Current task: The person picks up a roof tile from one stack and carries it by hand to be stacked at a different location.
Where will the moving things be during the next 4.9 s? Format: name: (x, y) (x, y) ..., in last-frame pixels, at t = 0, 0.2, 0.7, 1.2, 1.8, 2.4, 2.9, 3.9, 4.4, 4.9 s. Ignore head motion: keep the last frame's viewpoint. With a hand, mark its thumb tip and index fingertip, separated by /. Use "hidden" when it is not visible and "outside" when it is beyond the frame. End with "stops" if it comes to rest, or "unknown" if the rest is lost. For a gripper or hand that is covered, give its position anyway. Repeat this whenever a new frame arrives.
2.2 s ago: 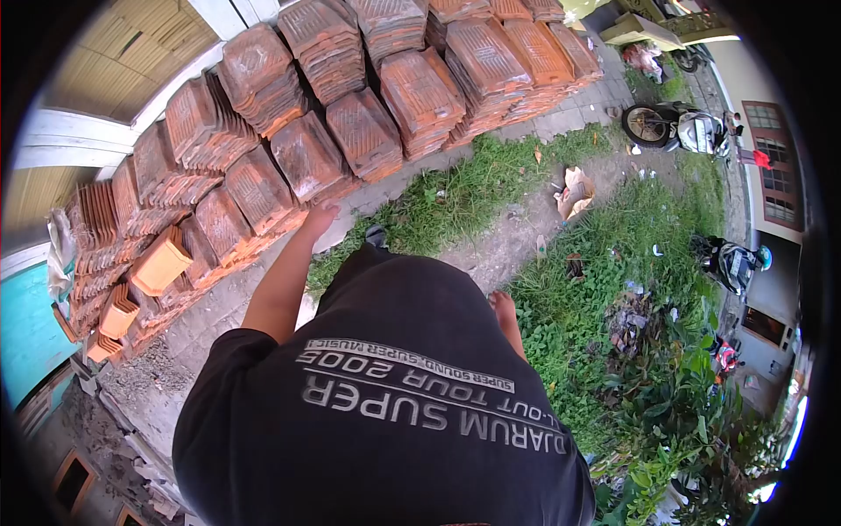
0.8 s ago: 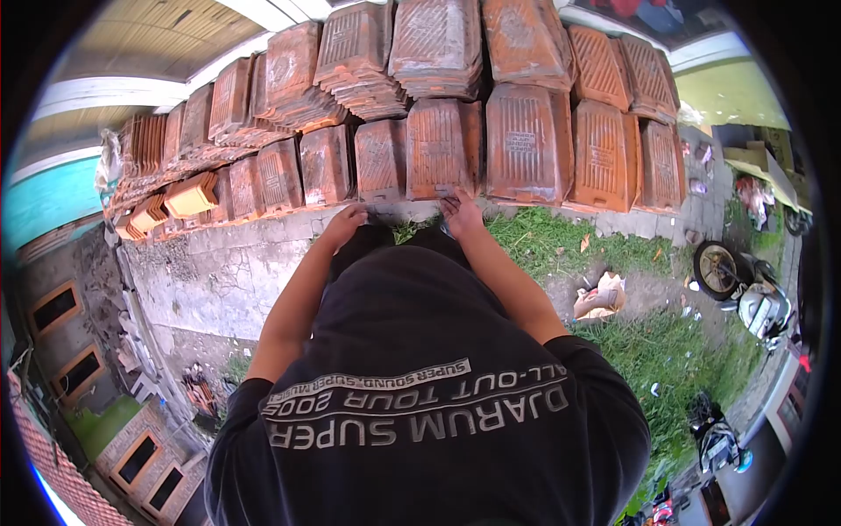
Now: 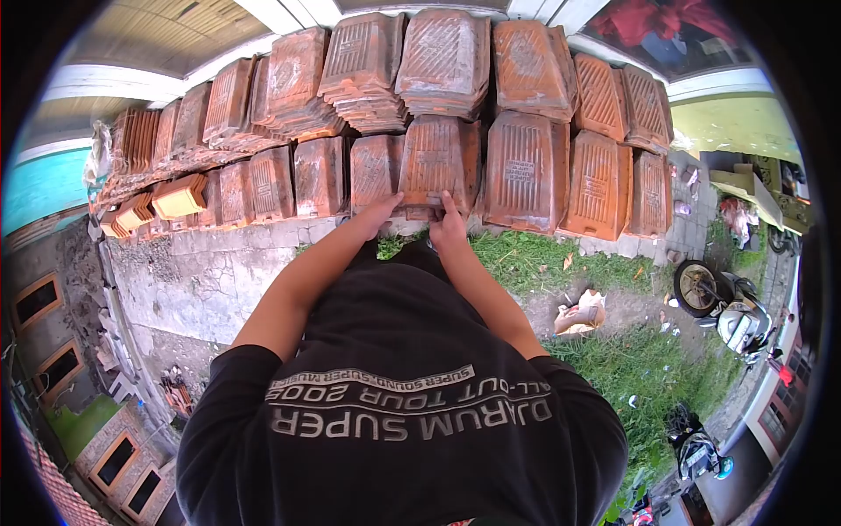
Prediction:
small bunch of orange clay roof tiles: (438, 160) (436, 159) (439, 158) (441, 160) (440, 162) (422, 200) (393, 209) (340, 178) (375, 153) (377, 162)
left hand: (404, 192)/(404, 197) (404, 187)/(409, 195) (415, 187)/(415, 194) (413, 193)/(412, 199) (405, 192)/(405, 195) (383, 228)/(388, 231) (343, 216)/(375, 183) (310, 174)/(313, 167) (309, 159)/(329, 155) (317, 188)/(336, 182)
right hand: (447, 194)/(449, 194) (438, 188)/(443, 188) (451, 178)/(452, 178) (445, 186)/(445, 184) (435, 200)/(440, 187) (435, 221)/(441, 215) (416, 226)/(420, 205) (405, 195)/(391, 191) (441, 196)/(419, 168) (434, 196)/(422, 168)

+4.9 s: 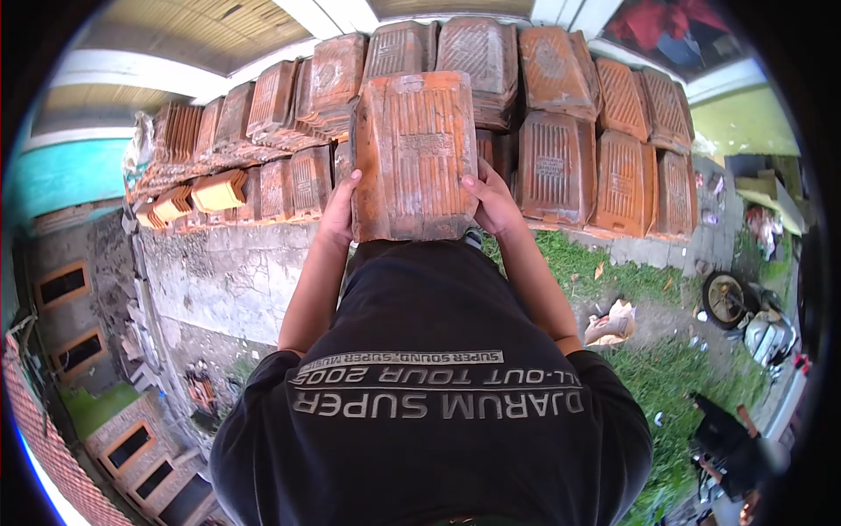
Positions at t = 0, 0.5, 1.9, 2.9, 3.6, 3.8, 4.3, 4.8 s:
small bunch of orange clay roof tiles: (414, 156) (375, 178) (234, 222) (207, 257) (201, 304) (199, 318) (195, 328) (173, 315)
left hand: (359, 171)/(377, 170) (332, 212)/(349, 207) (219, 251)/(236, 243) (209, 293)/(221, 282) (207, 335)/(217, 322) (208, 346)/(216, 334) (204, 355)/(213, 343) (179, 338)/(186, 330)
right hand: (467, 178)/(456, 158) (428, 179)/(416, 162) (246, 212)/(260, 197) (204, 226)/(218, 226) (194, 282)/(206, 276) (190, 301)/(202, 292) (185, 314)/(195, 306) (164, 297)/(175, 296)

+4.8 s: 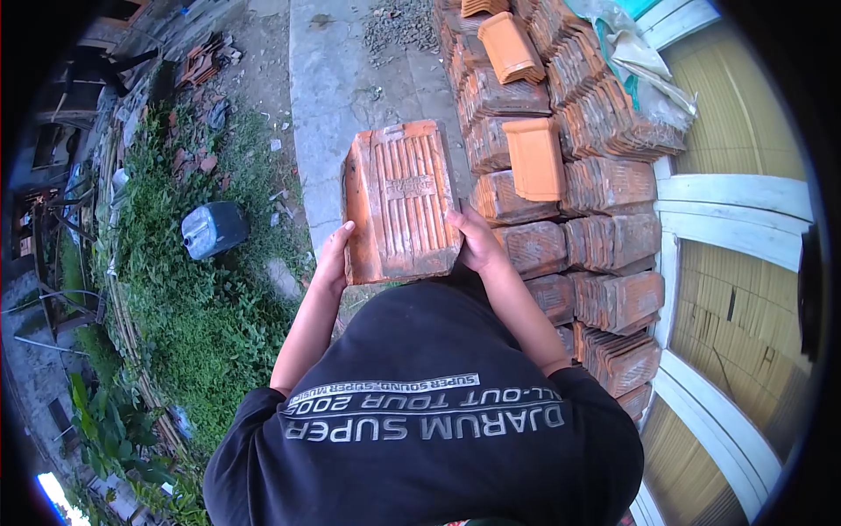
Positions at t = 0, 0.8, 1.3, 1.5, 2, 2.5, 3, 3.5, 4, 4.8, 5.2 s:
small bunch of orange clay roof tiles: (399, 201) (409, 64) (352, 12) (328, 2) outside outside outside outside outside outside outside
left hand: (351, 223)/(367, 222) (358, 86)/(376, 93) (312, 30)/(331, 35) (291, 20)/(307, 25) (266, 12)/(281, 15) outside outside outside outside outside outside
right hand: (453, 212)/(439, 196) (464, 59)/(449, 63) outside/(389, 8) outside outside outside outside outside outside outside outside

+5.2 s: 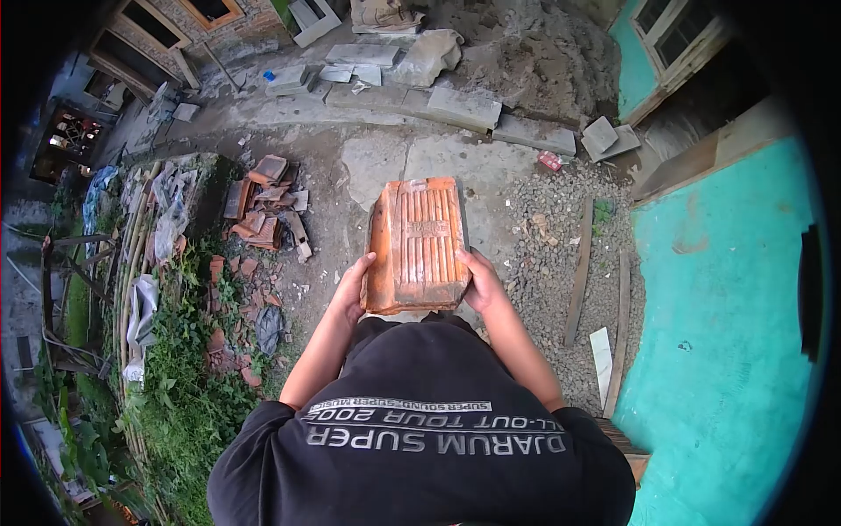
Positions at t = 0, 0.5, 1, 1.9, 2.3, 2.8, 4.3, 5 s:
small bunch of orange clay roof tiles: (417, 245) (419, 188) (399, 106) (350, 61) (342, 37) (319, 31) (222, 64) (210, 54)
left hand: (373, 254)/(388, 257) (373, 198)/(387, 200) (364, 115)/(377, 123) (328, 74)/(339, 79) (327, 49)/(335, 53) (305, 43)/(314, 46) (213, 75)/(221, 76) (202, 61)/(208, 63)
right hand: (463, 252)/(451, 248) (464, 192)/(453, 189) (438, 102)/(433, 108) (381, 46)/(374, 56) (366, 19)/(360, 31) (340, 13)/(334, 24) (234, 45)/(233, 54) (219, 39)/(218, 47)

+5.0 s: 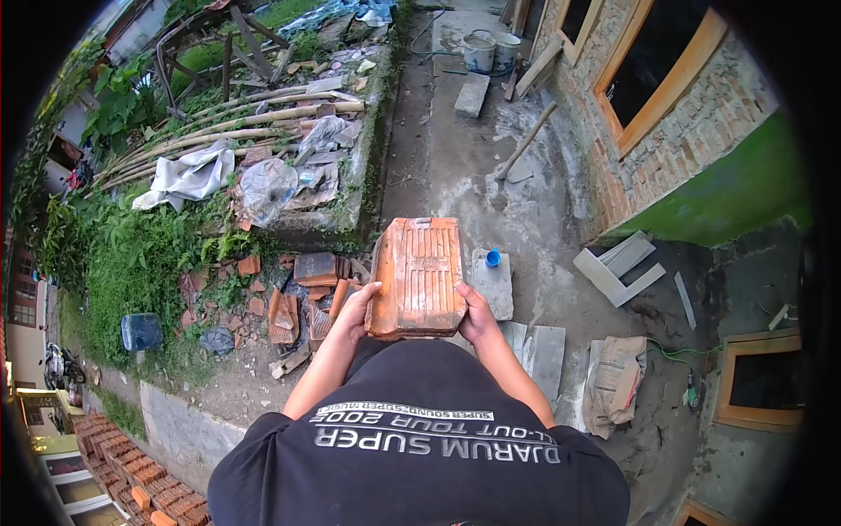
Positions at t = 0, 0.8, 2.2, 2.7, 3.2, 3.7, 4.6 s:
small bunch of orange clay roof tiles: (417, 276) (403, 160) (453, 78) (468, 55) (472, 40) (451, 29) (432, 13)
left hand: (380, 283)/(391, 285) (373, 164)/(385, 171) (428, 81)/(436, 91) (448, 54)/(455, 62) (454, 38)/(461, 46) (434, 28)/(441, 34) (415, 14)/(421, 22)
right hand: (462, 283)/(446, 279) (437, 162)/(428, 164) (478, 74)/(471, 79) (494, 54)/(486, 59) (495, 38)/(489, 43) (471, 25)/(466, 31) (446, 8)/(442, 13)

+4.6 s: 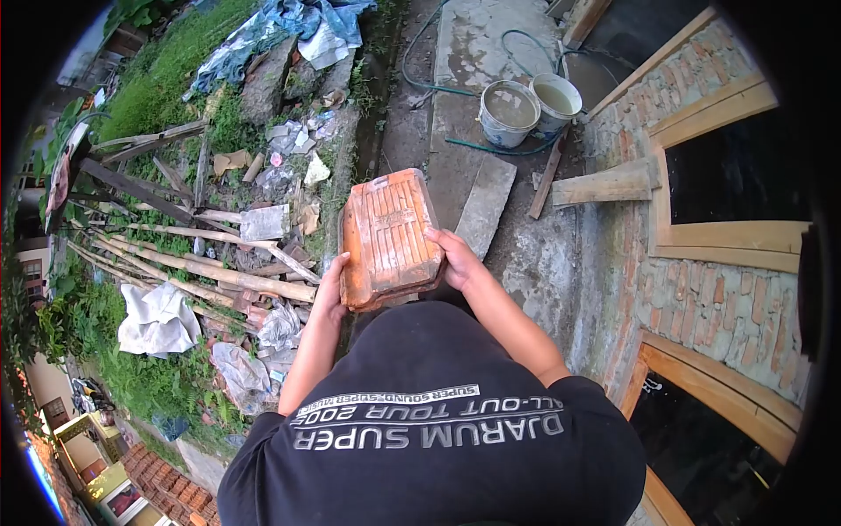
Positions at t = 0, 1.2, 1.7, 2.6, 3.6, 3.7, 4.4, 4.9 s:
small bunch of orange clay roof tiles: (392, 238) (444, 64) (421, 35) outside outside outside outside outside
left hand: (347, 255)/(366, 255) (409, 68)/(423, 78) (386, 42)/(400, 51) outside outside outside outside outside
right hand: (431, 230)/(420, 234) (480, 57)/(469, 64) (454, 25)/(444, 31) outside outside outside outside outside

